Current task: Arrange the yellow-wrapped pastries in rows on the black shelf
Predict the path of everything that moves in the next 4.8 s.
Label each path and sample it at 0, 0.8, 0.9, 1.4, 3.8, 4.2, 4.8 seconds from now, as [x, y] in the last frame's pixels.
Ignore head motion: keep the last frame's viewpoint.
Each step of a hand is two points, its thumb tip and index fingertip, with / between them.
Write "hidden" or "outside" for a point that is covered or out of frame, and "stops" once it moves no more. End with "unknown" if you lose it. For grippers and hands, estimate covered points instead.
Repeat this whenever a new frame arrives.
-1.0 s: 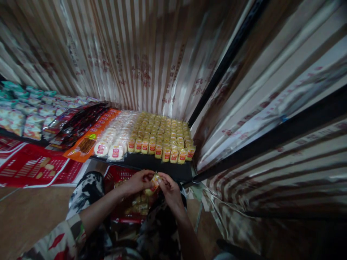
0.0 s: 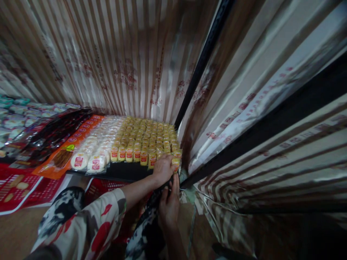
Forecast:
yellow-wrapped pastry: hidden hidden hidden hidden hidden [115, 207] [119, 198]
left hand: [174, 166]/[176, 159] [173, 163]/[176, 154] [170, 166]/[175, 159] [171, 172]/[177, 164] [118, 217]/[116, 217] [110, 220]/[113, 215] [108, 213]/[112, 203]
right hand: [168, 186]/[175, 175] [167, 178]/[176, 167] stops

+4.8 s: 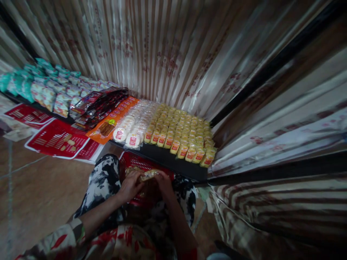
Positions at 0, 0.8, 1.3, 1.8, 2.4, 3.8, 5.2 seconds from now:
yellow-wrapped pastry: [149, 175] [155, 171] [158, 172] [164, 171] [178, 169] [177, 150] [175, 150]
left hand: [140, 183]/[144, 177] [144, 179]/[150, 171] [154, 174]/[154, 170] [161, 169]/[159, 170] [174, 176]/[175, 167] [174, 153]/[173, 150] unknown
right hand: [155, 174]/[153, 173] [163, 171]/[163, 166] [166, 171]/[164, 180] [171, 173]/[166, 171] [180, 174]/[181, 166] [182, 163]/[181, 153] unknown

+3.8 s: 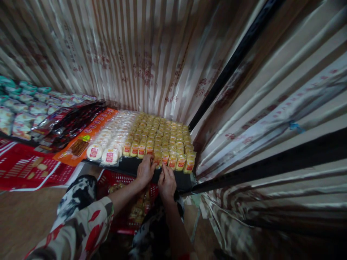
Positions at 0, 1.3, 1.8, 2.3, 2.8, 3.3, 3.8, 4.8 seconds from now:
yellow-wrapped pastry: hidden hidden hidden [122, 193] [120, 193] [119, 194] [129, 188] [141, 165]

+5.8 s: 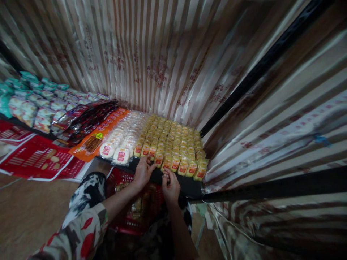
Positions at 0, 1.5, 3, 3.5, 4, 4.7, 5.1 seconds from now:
yellow-wrapped pastry: hidden hidden hidden [132, 189] [136, 190] [139, 187] [144, 176]
left hand: [153, 164]/[150, 158] [101, 193]/[101, 196] unknown
right hand: [166, 176]/[164, 169] [141, 198]/[138, 195] [138, 193]/[135, 193] [141, 188]/[141, 186] [141, 191]/[139, 192] [144, 186]/[141, 187] [147, 178]/[147, 172]

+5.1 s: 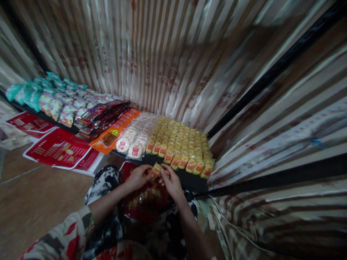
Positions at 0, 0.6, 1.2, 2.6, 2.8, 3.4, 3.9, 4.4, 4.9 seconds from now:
yellow-wrapped pastry: [156, 170] [161, 154] stops
yellow-wrapped pastry: hidden hidden hidden hidden hidden [138, 191] [142, 187] [144, 179] [147, 170]
left hand: [152, 175]/[153, 170] [159, 157]/[157, 152] [160, 157]/[160, 154] [138, 194]/[134, 191] [136, 195]/[134, 192] [134, 190]/[136, 189] [134, 191]/[138, 187] [134, 180]/[135, 175] [143, 169]/[141, 163]
right hand: [161, 170]/[159, 167] [169, 167]/[167, 159] [168, 166]/[167, 159] unknown

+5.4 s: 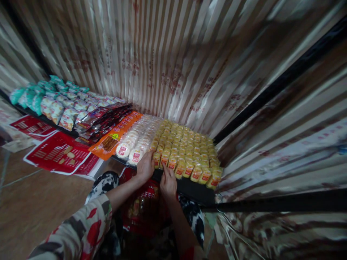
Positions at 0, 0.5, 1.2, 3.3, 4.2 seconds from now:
yellow-wrapped pastry: hidden hidden hidden [142, 198] [147, 177]
left hand: [152, 161]/[154, 151] [155, 158]/[157, 149] [156, 161]/[157, 153] [140, 200]/[140, 195] [144, 180]/[144, 175]
right hand: [165, 174]/[163, 163] [166, 174]/[164, 164] [165, 174]/[165, 163] [143, 198]/[141, 196] [152, 181]/[151, 174]

